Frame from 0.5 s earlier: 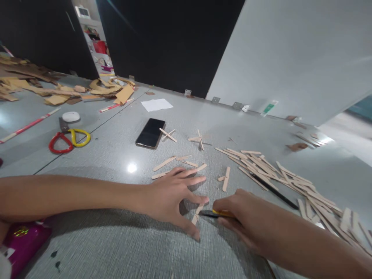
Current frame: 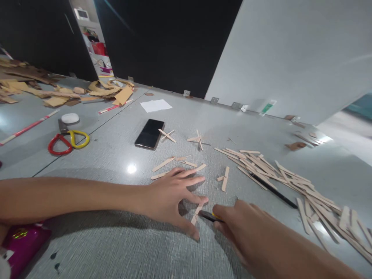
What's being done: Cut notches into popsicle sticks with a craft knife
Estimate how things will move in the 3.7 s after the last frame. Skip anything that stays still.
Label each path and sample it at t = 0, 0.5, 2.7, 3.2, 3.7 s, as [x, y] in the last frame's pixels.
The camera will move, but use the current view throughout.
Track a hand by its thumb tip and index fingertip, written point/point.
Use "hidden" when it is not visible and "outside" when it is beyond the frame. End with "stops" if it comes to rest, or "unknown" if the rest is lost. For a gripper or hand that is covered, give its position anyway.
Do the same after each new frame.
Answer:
notched popsicle stick: [196, 214] [196, 214] [204, 223] [202, 219] [202, 219]
left hand: [199, 249]/[209, 203] [197, 247]/[208, 202] [194, 219]/[191, 219] stops
right hand: [227, 225]/[221, 232] [238, 234]/[216, 231] unknown

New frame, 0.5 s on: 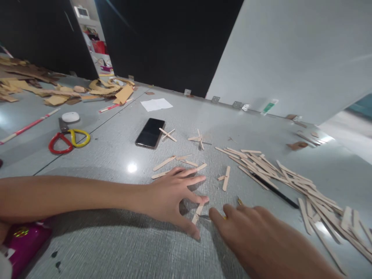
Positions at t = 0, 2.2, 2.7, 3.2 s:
large yellow utility knife: [224, 219] hidden hidden [211, 218]
notched popsicle stick: [198, 214] [206, 223] [204, 219] [204, 219]
left hand: [199, 247]/[210, 202] [195, 219]/[192, 219] stops

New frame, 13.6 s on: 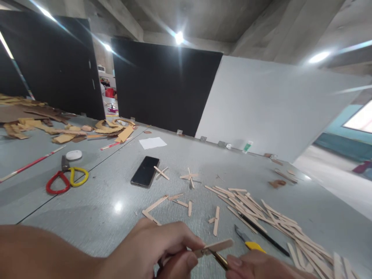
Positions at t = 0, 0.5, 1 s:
notched popsicle stick: [215, 247] [216, 269] [214, 239]
left hand: [195, 257]/[200, 263] [224, 276]/outside [208, 230]/[202, 247]

